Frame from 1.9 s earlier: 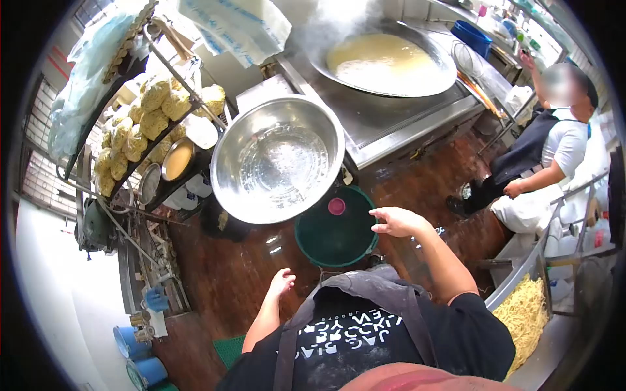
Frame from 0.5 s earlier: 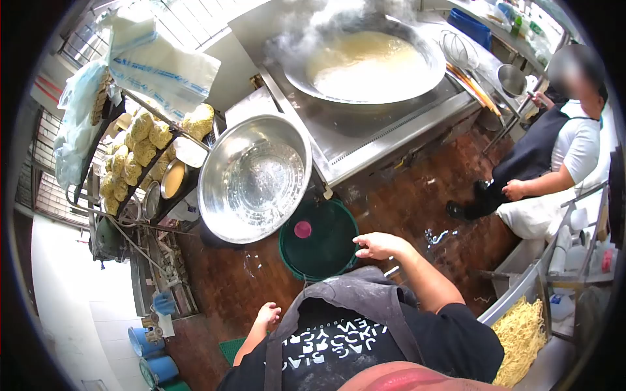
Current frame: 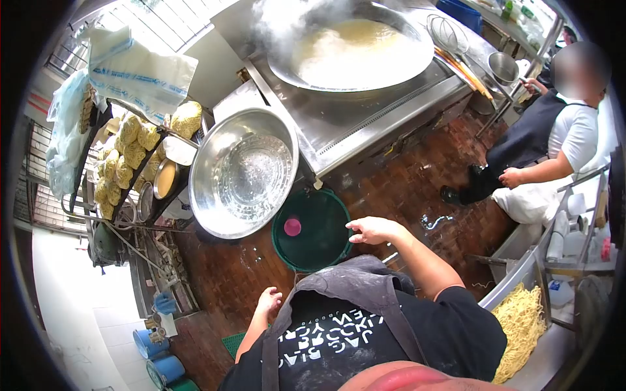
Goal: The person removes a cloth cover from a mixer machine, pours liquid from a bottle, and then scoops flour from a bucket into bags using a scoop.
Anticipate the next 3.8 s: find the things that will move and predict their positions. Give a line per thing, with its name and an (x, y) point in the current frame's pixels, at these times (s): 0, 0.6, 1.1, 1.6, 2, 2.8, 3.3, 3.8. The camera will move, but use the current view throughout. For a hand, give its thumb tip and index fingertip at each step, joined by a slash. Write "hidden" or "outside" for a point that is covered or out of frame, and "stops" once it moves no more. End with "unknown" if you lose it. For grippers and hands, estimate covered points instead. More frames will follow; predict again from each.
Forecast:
left hand: (281, 293)/(276, 287) (284, 297)/(281, 291) (284, 297)/(279, 291) (284, 299)/(280, 293) (276, 294)/(271, 287) (278, 304)/(274, 299) (281, 295)/(275, 288) (282, 299)/(277, 294)
right hand: (351, 242)/(348, 226) (353, 244)/(350, 229) (355, 245)/(353, 229) (366, 204)/(362, 189) (487, 99)/(484, 95) (448, 122)/(443, 121) (420, 110)/(417, 97) (385, 137)/(382, 126)

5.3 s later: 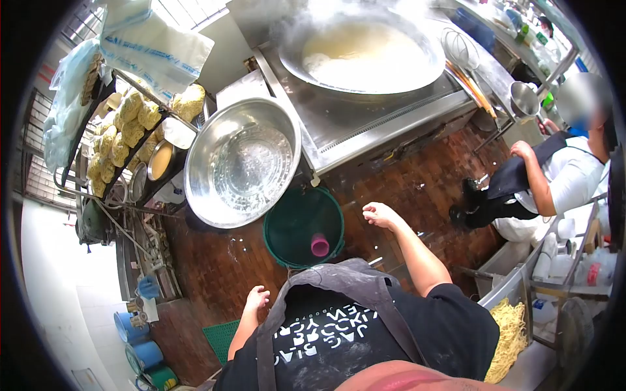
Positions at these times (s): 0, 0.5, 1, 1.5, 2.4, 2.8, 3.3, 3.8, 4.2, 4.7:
left hand: (268, 294)/(263, 286) (271, 294)/(266, 287) (268, 299)/(266, 293) (237, 323)/(238, 323) (188, 353)/(190, 351) (182, 376)/(186, 376) (156, 380)/(158, 379) (141, 376)/(143, 376) (132, 371)/(135, 370) (117, 355)/(118, 355)
right hand: (363, 215)/(363, 211) (352, 221)/(352, 217) (325, 241)/(326, 234) (251, 285)/(253, 278) (154, 300)/(158, 300) (137, 336)/(139, 333) (159, 312)/(160, 309) (131, 342)/(129, 339) (123, 336)/(123, 333) (123, 326)/(124, 325)

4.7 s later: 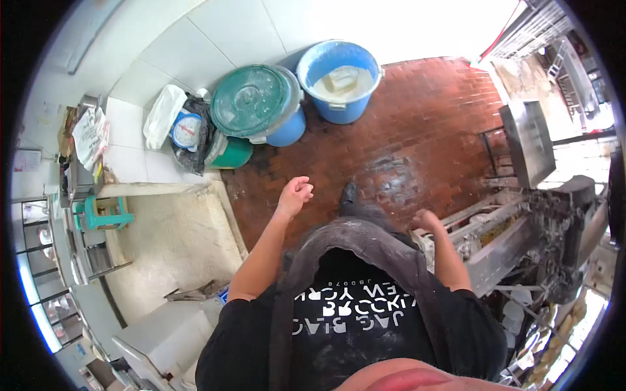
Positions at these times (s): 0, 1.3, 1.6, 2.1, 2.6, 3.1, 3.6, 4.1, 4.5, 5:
white plastic bag: hidden (213, 78) (244, 57) (330, 74) (332, 86) (337, 94) (339, 86) (341, 80) (339, 72) (385, 82)
left hand: (311, 183)/(309, 176) (211, 75)/(211, 78) (253, 53)/(250, 54) (314, 72)/(311, 76) (316, 69)/(315, 71) (318, 68)/(314, 64) (338, 76)/(330, 68) (337, 62)/(334, 65) (342, 51)/(346, 56) (391, 68)/(395, 72)
right hand: (416, 221)/(415, 217) (305, 77)/(311, 78) (297, 47)/(305, 52) (331, 46)/(332, 44) (359, 69)/(359, 67) (352, 80)/(351, 81) (338, 67)/(334, 66) (342, 65)/(339, 62) (351, 61)/(347, 54) (382, 80)/(397, 73)

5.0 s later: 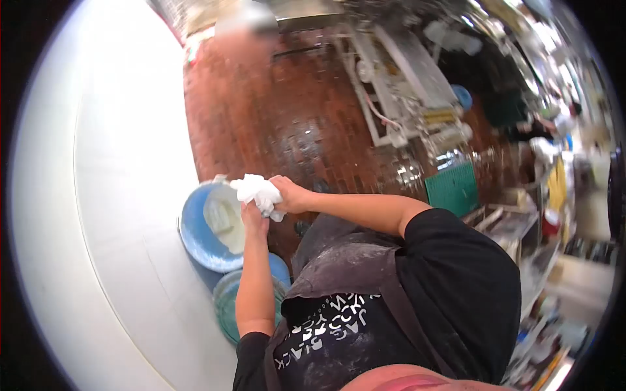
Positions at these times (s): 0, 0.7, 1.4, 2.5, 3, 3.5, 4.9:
white plastic bag: (258, 193) (451, 185) (508, 165) (511, 87) (512, 61) (496, 70) hidden
left hand: (250, 190)/(250, 182) (472, 195)/(471, 187) (526, 170)/(527, 163) (525, 86)/(521, 83) (517, 79)/(509, 77) (523, 82)/(517, 81) (517, 222)/(509, 226)
right hand: (273, 207)/(262, 187) (473, 208)/(477, 195) (526, 173)/(527, 168) (528, 94)/(529, 86) (525, 68)/(527, 64) (497, 96)/(495, 96) (495, 129)/(499, 128)

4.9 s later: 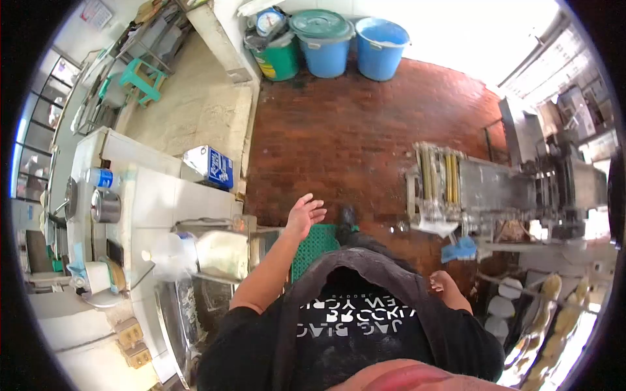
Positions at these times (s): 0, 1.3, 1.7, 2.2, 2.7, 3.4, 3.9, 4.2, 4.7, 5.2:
white plastic bag: hidden hidden hidden hidden outside outside (382, 7) (381, 9) (374, 28) (380, 26)
left hand: (313, 202)/(310, 196) (263, 19)/(261, 21) outside (253, 11)/(252, 14) outside outside (374, 8)/(372, 8) (389, 12)/(384, 11) (370, 24)/(370, 27) (368, 31)/(366, 29)
right hand: (433, 276)/(435, 280) (381, 62)/(382, 63) (350, 12)/(352, 15) (346, 15)/(348, 16) outside/(327, 0) outside (388, 5)/(390, 4) (384, 14)/(386, 15) (388, 35)/(387, 33) (387, 22)/(383, 19)

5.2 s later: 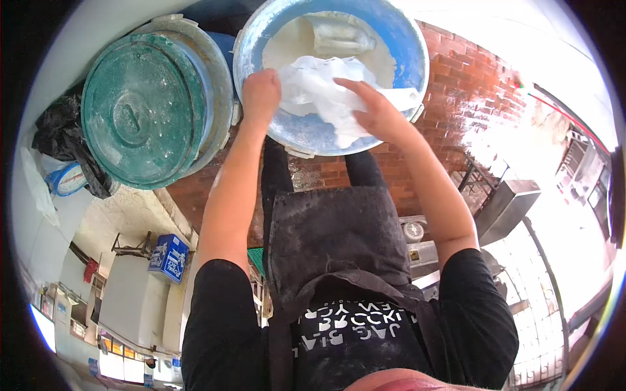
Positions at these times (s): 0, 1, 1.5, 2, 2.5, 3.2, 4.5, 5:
white plastic bag: (326, 93) (313, 111) (315, 135) (296, 108) (289, 108) (296, 88) (320, 75) (318, 88)
translucent plastic flour scoop: (342, 39) (342, 39) (346, 38) (390, 51) (349, 77) (333, 48) (350, 100) (371, 47)
left hand: (283, 87)/(276, 67) (289, 175)/(284, 163) (307, 197)/(306, 185) (282, 148)/(278, 147) (284, 144)/(278, 142) (281, 102)/(278, 118) (297, 111)/(306, 112) (348, 153)/(346, 145)
right hand: (355, 111)/(341, 79) (386, 128)/(376, 123) (325, 49)/(328, 40) (353, 67)/(354, 66) (326, 73)/(333, 65) (361, 70)/(373, 63) (320, 113)/(322, 112) (339, 42)/(346, 36)

